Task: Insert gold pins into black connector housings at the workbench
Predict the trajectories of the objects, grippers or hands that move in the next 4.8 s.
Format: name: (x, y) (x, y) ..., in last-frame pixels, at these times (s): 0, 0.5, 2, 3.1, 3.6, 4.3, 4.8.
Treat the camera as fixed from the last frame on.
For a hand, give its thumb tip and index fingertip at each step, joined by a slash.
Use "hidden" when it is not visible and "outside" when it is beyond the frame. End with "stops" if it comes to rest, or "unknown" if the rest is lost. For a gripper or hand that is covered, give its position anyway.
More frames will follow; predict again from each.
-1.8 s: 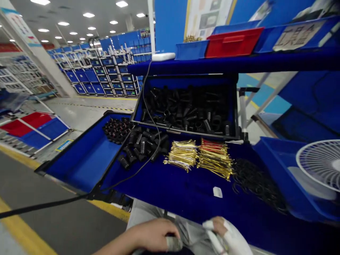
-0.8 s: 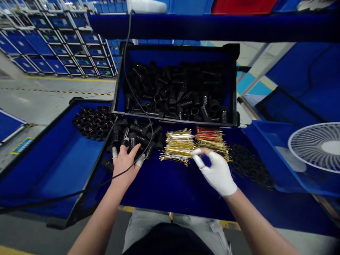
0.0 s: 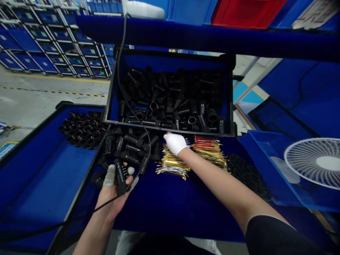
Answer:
black connector housing: (120, 177) (132, 199) (176, 203) (206, 222) (189, 203) (188, 203) (186, 204)
gold pin with white wire: hidden (185, 133) (195, 189) (189, 250) (177, 234) (178, 233) (173, 239)
left hand: (116, 166)/(125, 164) (130, 183)/(140, 184) (177, 182)/(181, 181) (208, 214)/(206, 215) (193, 200)/(193, 199) (190, 199)/(189, 200) (192, 201)/(191, 201)
right hand: (169, 140)/(167, 140) (185, 133)/(185, 132) (224, 179)/(214, 173) (207, 203)/(209, 209) (221, 203)/(217, 210) (191, 201)/(190, 193) (231, 220)/(220, 225)

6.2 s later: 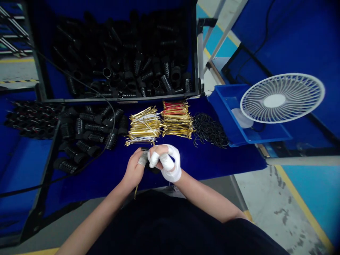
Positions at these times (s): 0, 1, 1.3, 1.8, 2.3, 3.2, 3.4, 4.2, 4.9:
black connector housing: (150, 162) (136, 158) (136, 157) (137, 157) (142, 166) (156, 173) (156, 172) (150, 162) (147, 158)
gold pin with white wire: (137, 189) (150, 148) (152, 149) (155, 151) (159, 153) (143, 188) (140, 192) (142, 185) (142, 177)
gold pin with black wire: hidden hidden hidden hidden (157, 145) (145, 185) (142, 189) (144, 184) (145, 178)
left hand: (147, 154)/(148, 163) (127, 145)/(137, 144) (127, 143)/(138, 142) (151, 157)/(145, 150) (137, 152)/(148, 150) (153, 162)/(151, 162) (158, 166)/(153, 165) (152, 156)/(151, 152) (141, 151)/(144, 149)

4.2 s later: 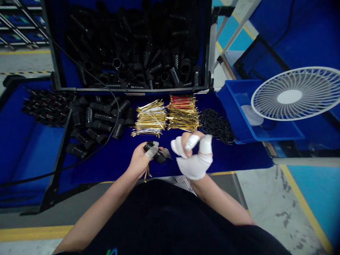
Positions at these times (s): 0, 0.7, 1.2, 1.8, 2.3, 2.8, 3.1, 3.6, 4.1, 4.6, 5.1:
black connector housing: (156, 153) (153, 149) (148, 152) (145, 145) (148, 150) (151, 154) (153, 155) (159, 154) (161, 157) (152, 153) (155, 151)
gold pin with white wire: (147, 173) (147, 165) (148, 159) hidden hidden (165, 137) (167, 140) (175, 141) (150, 180) (138, 174) (147, 167)
gold pin with black wire: (149, 172) (151, 166) (152, 161) hidden hidden (166, 137) (169, 140) (176, 141) (151, 180) (139, 174) (149, 166)
gold pin with red wire: hidden hidden hidden (174, 118) (171, 133) (169, 146) (176, 152) (180, 154) (156, 165) (158, 153) (149, 169)
left hand: (158, 147)/(156, 144) (147, 141)/(150, 140) (142, 132)/(154, 145) (137, 133)/(146, 133) (163, 154)/(154, 143) (148, 145)/(151, 140) (154, 151)/(151, 143) (160, 151)/(159, 141) (161, 151)/(159, 150) (157, 147)/(155, 143) (156, 142)/(153, 150)
right hand: (207, 134)/(191, 151) (178, 105)/(175, 104) (177, 101)/(176, 102) (188, 116)/(187, 116) (157, 156)/(161, 158) (171, 141)/(171, 139) (162, 152)/(162, 153) (166, 145)/(170, 148) (166, 147)/(169, 149) (168, 155)/(169, 159) (175, 135)/(167, 146)

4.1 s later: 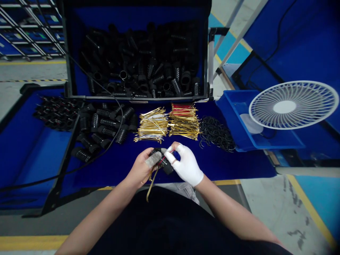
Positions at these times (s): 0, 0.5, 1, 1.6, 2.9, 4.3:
black connector housing: (163, 161) (154, 157) (156, 156) (156, 145) (143, 134) (160, 138)
gold pin with white wire: (151, 184) (140, 179) (148, 172) (165, 135) (160, 120) hidden
gold pin with black wire: (152, 184) (141, 179) (151, 170) (169, 137) (163, 120) hidden
gold pin with red wire: (157, 170) (160, 157) (150, 173) (172, 141) (164, 122) hidden
left hand: (162, 156)/(160, 155) (158, 152)/(157, 149) (157, 147)/(155, 155) (159, 146)/(151, 135) (148, 128)/(140, 121) (160, 118)/(161, 125)
right hand: (167, 152)/(170, 154) (169, 159)/(170, 164) (175, 141)/(168, 151) (169, 145)/(165, 144) (158, 134)/(152, 146) (163, 151)/(161, 134)

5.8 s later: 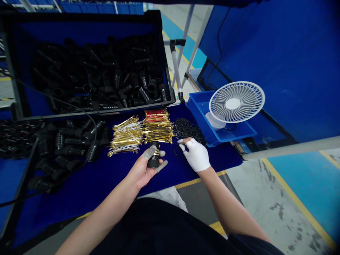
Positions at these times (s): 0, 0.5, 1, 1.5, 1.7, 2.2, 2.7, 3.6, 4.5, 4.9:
black connector housing: (154, 156) (157, 152) (156, 153) (159, 159) (160, 164) (154, 161) (153, 157) (158, 162) (156, 161) (149, 159)
gold pin with white wire: (157, 151) (155, 152) (154, 152) (155, 153) (155, 153) (156, 154) (152, 155) (158, 161) (152, 157) (148, 156)
gold pin with black wire: (157, 153) (154, 154) (154, 154) (155, 155) (155, 155) (156, 156) (152, 157) (157, 164) (151, 160) (149, 158)
gold pin with red wire: (157, 155) (154, 156) (153, 156) (154, 157) (155, 157) (156, 158) (151, 159) (156, 167) (151, 163) (148, 161)
thin black ring: (178, 150) (166, 154) hidden hidden hidden hidden hidden hidden hidden hidden
thin black ring: hidden hidden hidden hidden hidden (175, 153) (161, 158) hidden hidden hidden
left hand: (156, 148)/(159, 147) (165, 156)/(157, 140) (164, 158)/(157, 140) (162, 161)/(163, 145) (160, 163)/(156, 144) (152, 151)/(161, 152) (160, 160)/(153, 144) (165, 177)/(161, 144) (156, 173)/(159, 145) (156, 165)/(152, 144)
right hand: (183, 145)/(179, 142) (170, 155)/(168, 153) (171, 159)/(166, 155) (160, 160)/(159, 148) (153, 175)/(153, 159) (180, 154)/(175, 150) (166, 159)/(162, 157) (160, 164)/(158, 152) (153, 164)/(153, 151) (160, 158)/(159, 156)

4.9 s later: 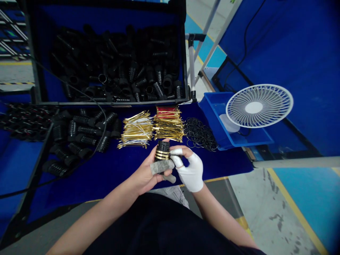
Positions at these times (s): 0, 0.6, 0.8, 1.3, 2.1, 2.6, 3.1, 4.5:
black connector housing: (163, 156) (161, 153) (163, 154) (168, 171) (162, 155) (165, 158) (151, 162) (103, 158)
gold pin with white wire: (163, 152) (161, 152) (161, 152) (161, 152) (162, 152) hidden hidden (107, 153)
gold pin with black wire: (163, 155) (160, 154) (160, 154) (161, 154) (162, 154) hidden hidden (105, 155)
gold pin with red wire: (162, 158) (160, 157) (160, 157) (160, 157) (161, 157) hidden hidden (104, 157)
left hand: (172, 163)/(166, 141) (170, 160)/(160, 137) (168, 158)/(166, 139) (167, 159)/(176, 156) (171, 160)/(160, 140) (169, 164)/(166, 142) (149, 158)/(146, 145) (121, 128)/(132, 131)
right hand: (174, 156)/(173, 154) (173, 157)/(169, 154) (169, 158)/(171, 153) (165, 178)/(162, 161) (176, 160)/(170, 155) (164, 164)/(163, 148) (144, 167)/(144, 158) (140, 142)/(144, 143)

